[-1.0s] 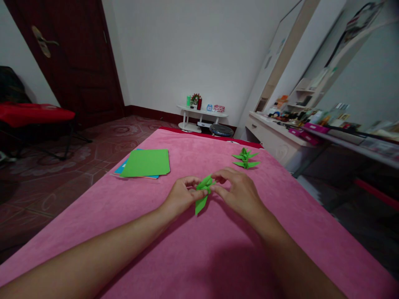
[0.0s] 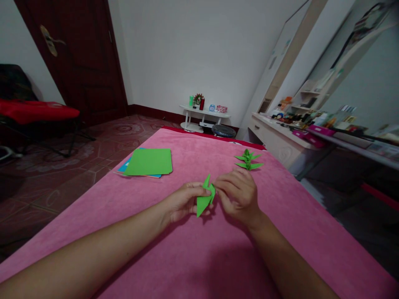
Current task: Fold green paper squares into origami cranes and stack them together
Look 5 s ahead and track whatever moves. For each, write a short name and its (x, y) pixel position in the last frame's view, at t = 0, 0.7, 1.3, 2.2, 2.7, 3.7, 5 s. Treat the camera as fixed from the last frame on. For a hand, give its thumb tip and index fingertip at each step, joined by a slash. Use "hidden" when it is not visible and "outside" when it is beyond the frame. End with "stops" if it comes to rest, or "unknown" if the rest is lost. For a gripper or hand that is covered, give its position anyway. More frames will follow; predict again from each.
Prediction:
green origami crane: (206, 194) (206, 193) (202, 194) (202, 195) (202, 194) (205, 191) (252, 172)
right hand: (220, 188)/(214, 187) (215, 186)/(210, 183) (215, 186)/(212, 186) (218, 189)/(210, 191) (213, 188)/(211, 191) (218, 183)/(219, 181) (263, 171)/(264, 175)

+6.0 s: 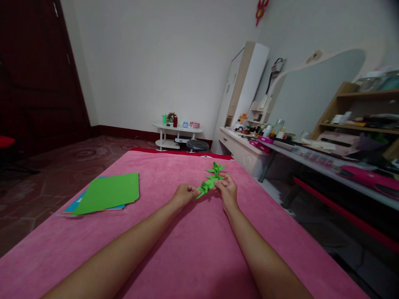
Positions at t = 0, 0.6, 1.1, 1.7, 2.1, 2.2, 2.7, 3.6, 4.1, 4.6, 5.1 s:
green origami crane: (207, 186) (214, 178) (219, 182) stops
green paper square: (110, 192) (110, 192) (110, 192) (110, 192) (110, 192) (110, 192) (110, 192) (113, 190) (136, 184) (175, 231) (175, 229)
left hand: (205, 191)/(196, 196) (206, 183)/(205, 179) (211, 182)/(210, 181) (208, 183)/(209, 184) (203, 183)/(206, 183) (203, 184)/(204, 183) (134, 192)/(139, 186) (115, 210)/(123, 199) (136, 190)/(139, 191) (161, 251)/(164, 256) (156, 237)/(144, 244)
right hand: (215, 181)/(219, 176) (225, 182)/(225, 178) (230, 181)/(229, 180) (226, 185)/(222, 184) (229, 186)/(225, 181) (235, 185)/(233, 181) (205, 180)/(200, 181) (162, 219)/(157, 220) (169, 210)/(180, 183) (199, 236)/(189, 239) (194, 224)/(201, 231)

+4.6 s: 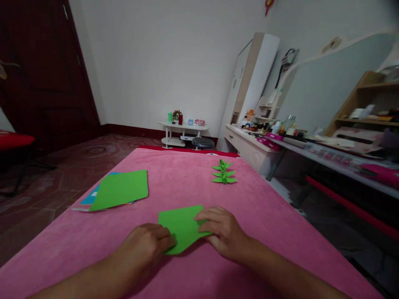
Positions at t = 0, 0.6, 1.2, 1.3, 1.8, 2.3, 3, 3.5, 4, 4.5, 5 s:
green paper square: (184, 227) (181, 225) (181, 224) (180, 214) (177, 192) (179, 194) stops
left hand: (170, 245)/(174, 250) (165, 232)/(154, 238) (169, 229)/(173, 207) (173, 216)/(173, 208) (174, 188)/(170, 191) (173, 191)/(169, 192) (172, 190)/(162, 195) stops
right hand: (207, 233)/(198, 235) (202, 221)/(209, 228) (201, 219)/(202, 207) (198, 209)/(200, 200) (196, 190)/(198, 193) (198, 191)/(198, 191) (200, 190)/(200, 192) (203, 187)/(202, 192) stops

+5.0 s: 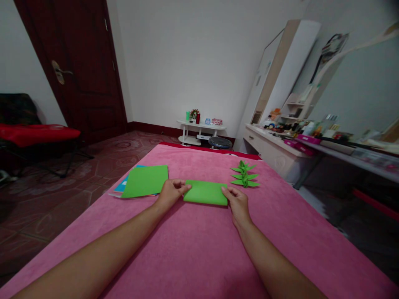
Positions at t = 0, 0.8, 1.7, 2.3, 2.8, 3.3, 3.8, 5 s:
green paper square: (206, 193) (206, 193) (204, 199) (206, 202) (207, 202) (208, 203) (204, 202) (208, 203)
left hand: (193, 186)/(186, 191) (192, 184)/(187, 192) (189, 191)/(185, 196) (191, 195)/(195, 196) (197, 193)/(195, 196) (200, 198)/(196, 197) stops
right hand: (224, 188)/(223, 192) (224, 188)/(223, 191) (221, 193)/(222, 199) (220, 197)/(220, 202) (220, 198)/(220, 202) (219, 197)/(221, 202) (205, 196)/(208, 185) (213, 199)/(220, 196)

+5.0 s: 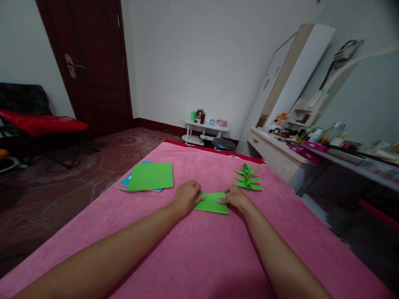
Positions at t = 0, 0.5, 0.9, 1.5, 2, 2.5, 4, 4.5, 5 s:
green paper square: (211, 203) (209, 189) (208, 188) (208, 188) (208, 189) (207, 188) (206, 198) (211, 195) (212, 194)
left hand: (205, 198)/(201, 193) (199, 184)/(196, 180) (197, 182)/(196, 184) (196, 182)/(194, 186) (197, 183)/(194, 187) (195, 181)/(191, 188) (193, 193)/(196, 193) (200, 199)/(201, 193) (199, 198)/(199, 196)
right hand: (216, 199)/(223, 197) (223, 191)/(226, 189) (225, 186)/(227, 194) (224, 187)/(225, 194) (223, 189)/(224, 193) (225, 188)/(226, 195) (220, 196)/(222, 203) (222, 189)/(225, 189) (174, 208)/(195, 185)

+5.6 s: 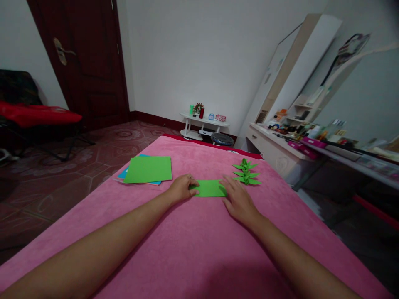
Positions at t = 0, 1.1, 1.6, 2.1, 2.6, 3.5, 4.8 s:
green paper square: (210, 189) (208, 191) (205, 186) (218, 175) (212, 185) (216, 188) (214, 189)
left hand: (198, 191)/(200, 186) (205, 193)/(203, 194) (192, 178)/(194, 178) (208, 180)/(201, 172) (200, 187)/(197, 177) (209, 213)/(210, 205) (207, 213)/(206, 211)
right hand: (226, 198)/(220, 183) (214, 195)/(211, 196) (222, 191)/(220, 192) (223, 186)/(224, 186) (224, 187)/(227, 190) (227, 190)/(234, 186) (205, 218)/(210, 193)

